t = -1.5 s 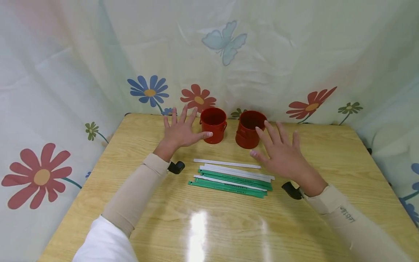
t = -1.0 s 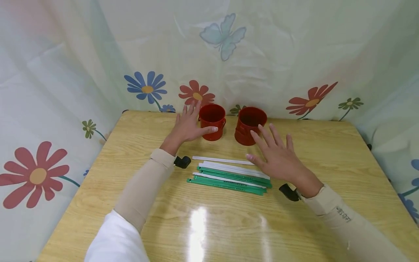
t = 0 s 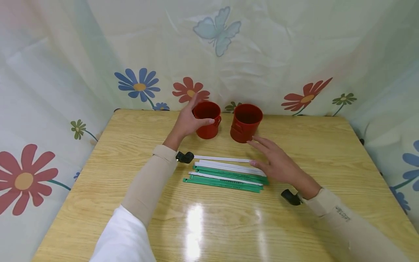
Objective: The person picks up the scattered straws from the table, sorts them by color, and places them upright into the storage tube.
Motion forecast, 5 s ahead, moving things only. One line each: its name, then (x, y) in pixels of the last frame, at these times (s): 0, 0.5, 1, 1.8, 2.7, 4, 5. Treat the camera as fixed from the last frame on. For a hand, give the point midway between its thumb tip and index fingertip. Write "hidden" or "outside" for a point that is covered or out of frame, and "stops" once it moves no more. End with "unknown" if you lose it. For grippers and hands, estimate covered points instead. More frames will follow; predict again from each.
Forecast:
white paper-wrapped straw: (223, 159) (223, 159) (223, 159) (223, 158) (237, 135) (225, 85) (210, 75)
right hand: (258, 152) (258, 158) (256, 161) (256, 164) (260, 151) (232, 116) (218, 105)

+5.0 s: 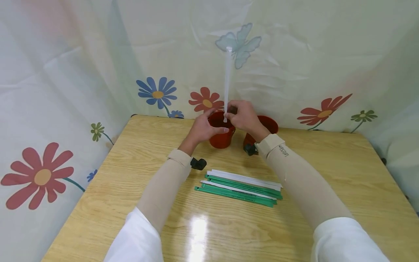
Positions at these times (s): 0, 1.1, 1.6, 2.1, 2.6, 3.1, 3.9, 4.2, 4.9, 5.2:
white paper-wrapped straw: (227, 85) (213, 109) stops
white paper-wrapped straw: (246, 178) (246, 178) (246, 178) (246, 178) (246, 178) (245, 177) (243, 159) (242, 148) (233, 124) (234, 111)
right hand: (234, 115) (235, 124) (247, 144) (264, 165) (276, 180) (275, 183) (270, 171) (266, 164) (252, 145) (248, 134)

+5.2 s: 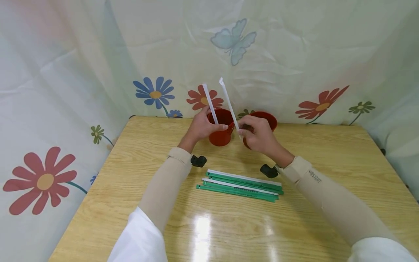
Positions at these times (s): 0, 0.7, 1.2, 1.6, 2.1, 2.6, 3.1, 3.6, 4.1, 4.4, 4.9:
white paper-wrapped straw: (231, 108) (223, 85) (216, 89) (216, 93) (213, 106) stops
white paper-wrapped straw: (244, 178) (244, 178) (244, 178) (244, 178) (244, 178) (244, 178) (244, 178) (244, 178) (242, 179) (240, 171) (235, 154)
right hand: (246, 130) (234, 110) (230, 112) (230, 115) (228, 117) (239, 137) (262, 168) (265, 178) (267, 182) (267, 177) (261, 161)

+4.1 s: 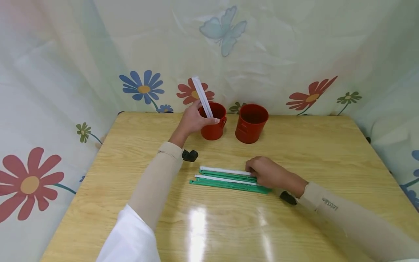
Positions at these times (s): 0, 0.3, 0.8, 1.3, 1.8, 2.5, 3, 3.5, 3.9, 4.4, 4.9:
white paper-wrapped straw: (235, 172) (233, 165) (227, 148) (220, 110) (215, 83) (215, 86) (212, 91) (210, 95) (207, 101) stops
right hand: (260, 175) (260, 170) (254, 154) (237, 129) (225, 106) (223, 105) (224, 109) (223, 112) (222, 111) (229, 124) (244, 145)

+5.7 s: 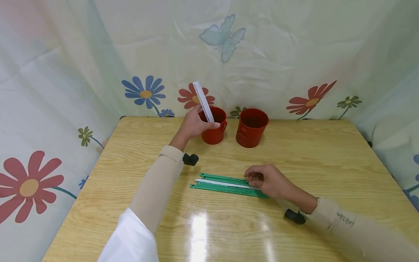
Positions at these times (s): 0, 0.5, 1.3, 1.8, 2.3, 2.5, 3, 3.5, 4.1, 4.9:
white paper-wrapped straw: (233, 185) (233, 185) (231, 185) (230, 182) (230, 181) (229, 183) (228, 176) (227, 146) (227, 137) (218, 86)
right hand: (257, 181) (256, 184) (254, 189) (253, 186) (254, 184) (254, 184) (258, 186) (250, 165) (240, 154) (225, 104)

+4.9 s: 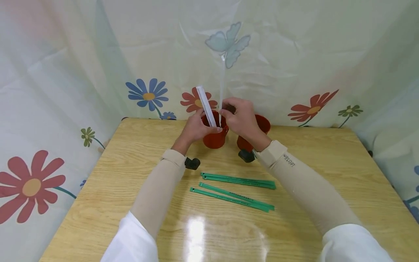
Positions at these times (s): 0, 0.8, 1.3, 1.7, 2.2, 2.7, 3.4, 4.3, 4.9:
white paper-wrapped straw: (221, 91) (211, 109) stops
green paper-wrapped straw: (236, 196) (236, 196) (236, 196) (236, 196) (236, 196) (242, 198) (241, 202) (252, 191) (274, 137)
left hand: (226, 119) (226, 119) (225, 118) (228, 113) (262, 118) (264, 121) stops
right hand: (228, 109) (227, 117) (248, 156) (261, 186) (258, 201) (259, 205) (259, 206) (272, 196) (280, 158)

